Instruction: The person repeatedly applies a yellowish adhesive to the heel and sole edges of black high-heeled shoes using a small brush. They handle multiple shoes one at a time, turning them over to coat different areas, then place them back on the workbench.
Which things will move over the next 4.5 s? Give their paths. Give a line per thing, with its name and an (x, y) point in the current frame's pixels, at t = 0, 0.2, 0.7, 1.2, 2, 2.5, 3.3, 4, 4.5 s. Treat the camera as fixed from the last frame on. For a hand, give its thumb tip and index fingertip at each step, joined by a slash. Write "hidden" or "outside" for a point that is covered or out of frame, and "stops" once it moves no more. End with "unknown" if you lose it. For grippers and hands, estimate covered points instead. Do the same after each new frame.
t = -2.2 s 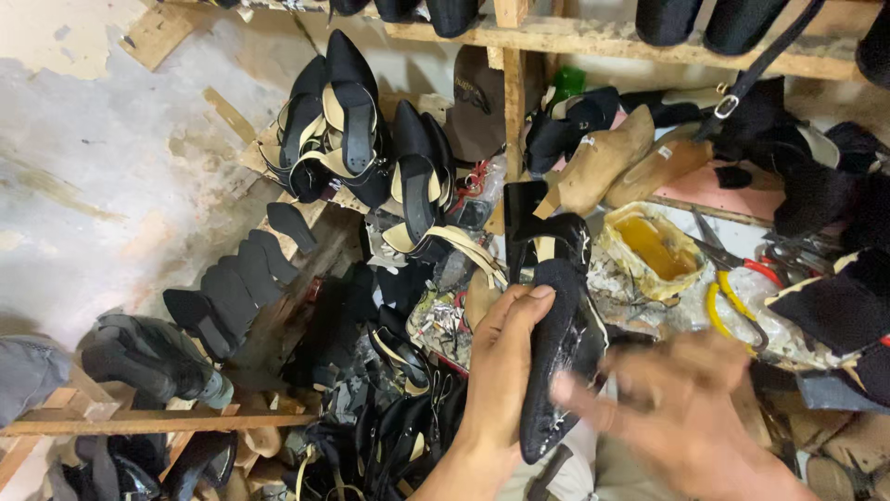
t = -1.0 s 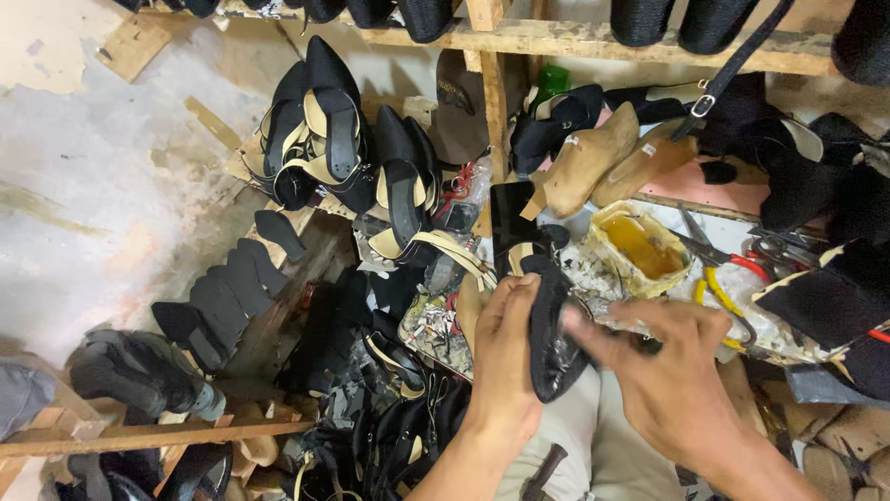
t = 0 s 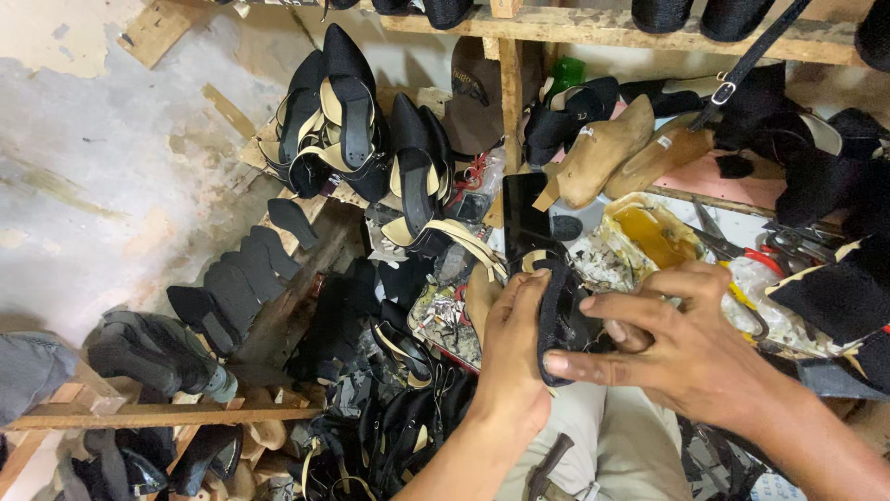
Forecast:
black pointed block-heel shoe with glued sole: (563, 315) (566, 319) (559, 316) (559, 318) (520, 286) (554, 312) (563, 342) (563, 349) (546, 357)
left hand: (538, 281)/(558, 281) (539, 286)/(565, 279) (522, 282)/(545, 270) (524, 292)/(555, 284) (479, 271)/(516, 255) (531, 292)/(553, 286) (544, 319)/(559, 341) (542, 298)/(576, 321) (519, 293)/(523, 286)
right hand: (613, 355)/(559, 376) (621, 343)/(558, 361) (606, 375)/(554, 364) (586, 374)/(635, 278) (634, 267)/(654, 253) (673, 247)/(666, 236) (659, 315)/(587, 293) (647, 338)/(578, 327) (627, 267)/(645, 240)

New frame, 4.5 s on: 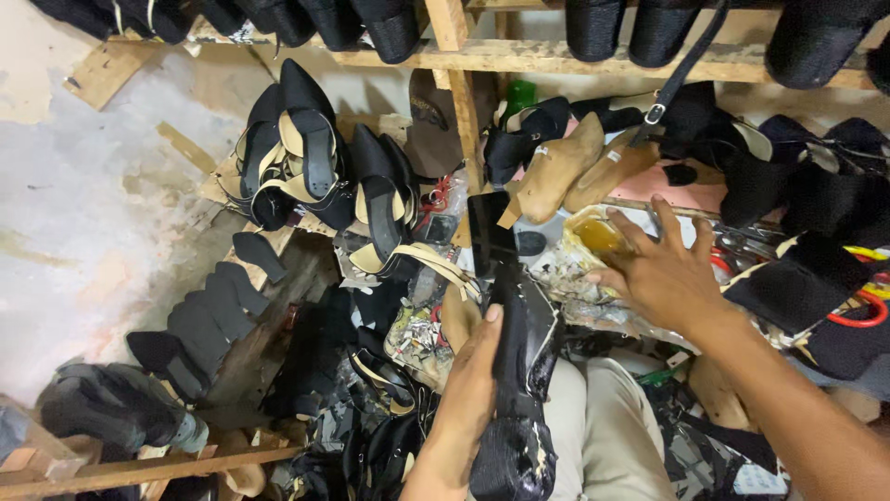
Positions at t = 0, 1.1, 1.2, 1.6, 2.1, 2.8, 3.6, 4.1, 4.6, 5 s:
black pointed block-heel shoe with glued sole: (523, 373) (538, 371) (538, 369) (508, 360) (524, 361) (493, 353) outside outside hidden hidden
black pointed shoe with cream lining and strap: (377, 196) (377, 196) (377, 196) (377, 196) (377, 196) (377, 196) (377, 196) (377, 196) (381, 203) (398, 206)
left hand: (490, 311)/(495, 303) (512, 318)/(546, 320) (512, 314)/(548, 317) (490, 306)/(490, 309) (498, 322)/(517, 316) (448, 302)/(488, 294) (500, 322)/(506, 277) (464, 342)/(474, 312) (388, 254)/(381, 250) (358, 232)/(340, 221)
right hand: (593, 277)/(607, 248) (611, 383)/(545, 387) (609, 382)/(550, 379) (598, 419)/(548, 396) (593, 407)/(538, 404) (569, 405)/(532, 359) unknown

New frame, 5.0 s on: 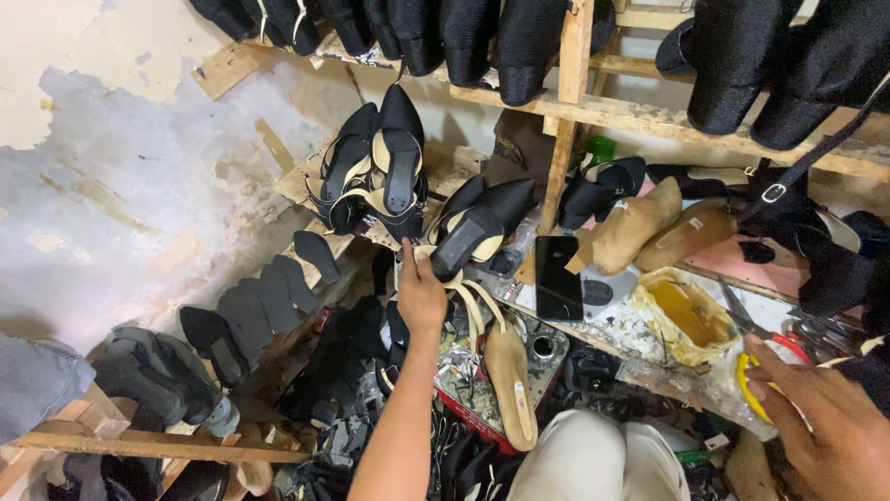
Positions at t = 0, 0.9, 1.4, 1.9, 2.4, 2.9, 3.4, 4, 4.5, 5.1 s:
black pointed shoe with cream lining and strap: (473, 234) (459, 248) (645, 446) (729, 479) (707, 473) (701, 471) (665, 456) (469, 424) (488, 411) (491, 417)
black pointed block-heel shoe with buckle strap: (712, 182) (712, 182) (712, 182) (712, 182) (712, 182) (712, 182) (712, 182) (723, 190) (725, 201) (725, 203)
left hand: (421, 252)/(403, 237) (390, 287)/(413, 274) (534, 351)/(544, 337) (559, 241)/(572, 210) (571, 232)/(563, 217) (620, 484)/(644, 404) outside/(620, 449) (490, 447)/(482, 409) (500, 433)/(495, 400) (508, 430)/(504, 398)
right hand: (756, 390)/(758, 342) (675, 400)/(725, 316) (736, 424)/(804, 361) (709, 471)/(757, 402) (708, 484)/(744, 408) (740, 422)/(786, 377) (650, 439)/(726, 347) (758, 201)/(766, 148) (746, 257)/(767, 198) (750, 272)/(786, 212)

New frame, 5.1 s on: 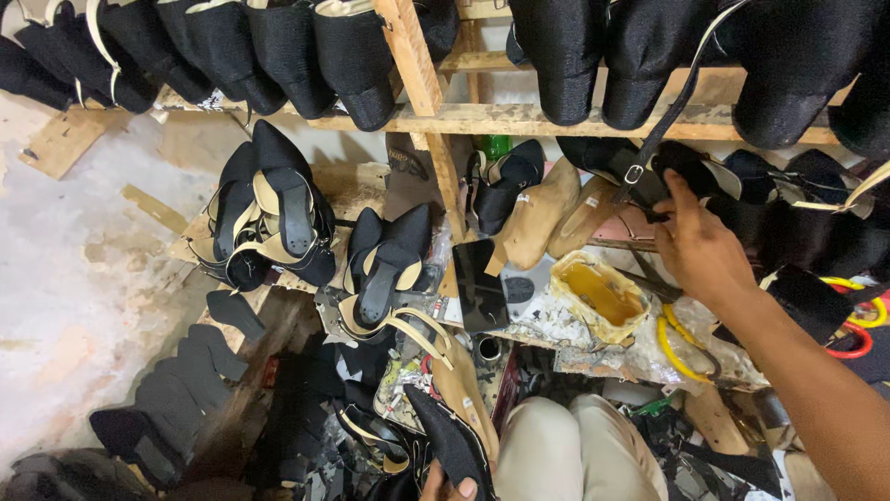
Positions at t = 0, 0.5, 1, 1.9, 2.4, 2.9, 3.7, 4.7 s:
black pointed shoe with cream lining and strap: (451, 440) (499, 455) outside outside stops
black pointed block-heel shoe with buckle strap: (623, 164) (627, 171) (629, 173) (646, 213) (678, 219) (758, 312) (485, 441) (500, 453)
left hand: (477, 440)/(469, 405) (515, 449)/(508, 408) (552, 490)/(555, 441) (547, 491)/(552, 448) (545, 488)/(553, 447) (550, 493)/(550, 447) (475, 459)/(485, 406) (490, 442)/(515, 427)
right hand: (656, 229)/(671, 167) (672, 233)/(693, 172) (667, 232)/(679, 168) (652, 247)/(693, 168) (683, 284)/(722, 204) (736, 450)/(761, 418) outside/(708, 414) (595, 482)/(666, 376)

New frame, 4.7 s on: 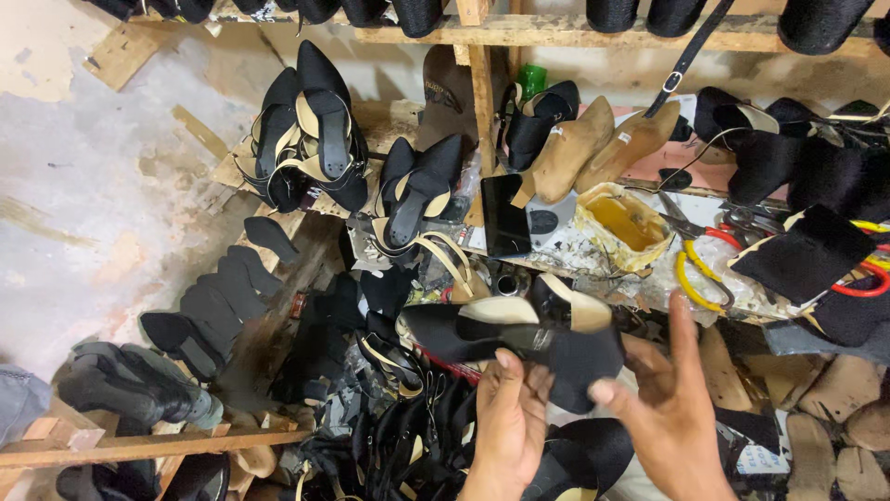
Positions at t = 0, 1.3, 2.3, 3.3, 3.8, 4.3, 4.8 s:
black pointed block-heel shoe with buckle strap: (515, 334) (533, 323) (509, 332) (526, 372) (563, 345) (578, 343) (566, 325)
black fabric piece with cream edge: (802, 255) (831, 252) (847, 264) stops
left hand: (502, 352)/(526, 345) (500, 344)/(542, 343) (475, 334)/(532, 320) (531, 367)/(541, 333) (531, 360)/(546, 309) (589, 387)/(542, 318) (589, 379)/(521, 317)
right hand: (597, 390)/(676, 303) (850, 278)/(870, 259) (828, 284)/(875, 238) (620, 477)/(689, 344) (648, 447)/(727, 318) (669, 432)/(735, 317) (662, 403)/(757, 306)

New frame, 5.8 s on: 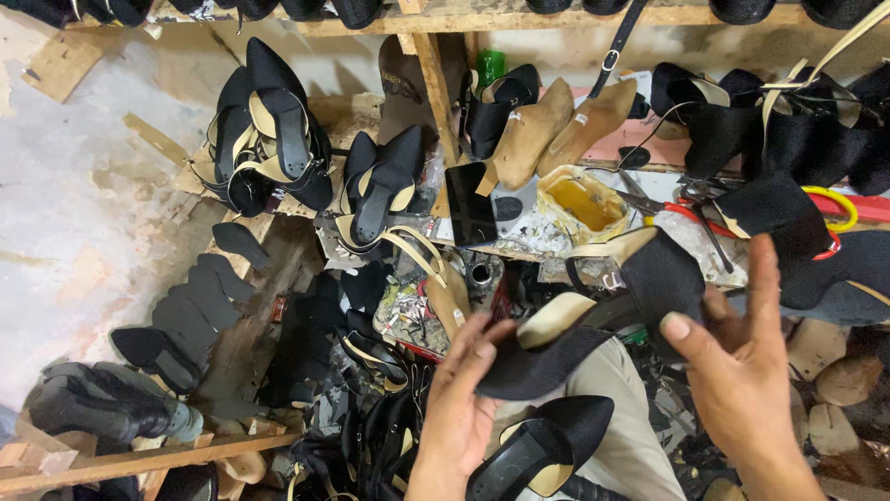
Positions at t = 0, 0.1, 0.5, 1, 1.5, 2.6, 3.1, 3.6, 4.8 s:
black pointed block-heel shoe with buckle strap: (591, 323) (599, 332) (570, 374) (559, 373) (569, 381) (784, 281) (680, 236) (685, 222) (689, 207)
left hand: (482, 347)/(488, 316) (515, 369)/(514, 326) (558, 375)/(549, 335) (550, 353)/(538, 404) (555, 412)/(565, 375) (645, 318)/(644, 297) (671, 243)/(682, 218) (672, 240)/(662, 215) (445, 354)/(455, 341)
right hand: (675, 327)/(762, 245) (686, 317)/(770, 244) (620, 335)/(693, 245) (611, 349)/(668, 266) (599, 431)/(676, 292) (823, 366)/outside (736, 334)/(828, 283) (707, 304)/(812, 250) (827, 240)/outside

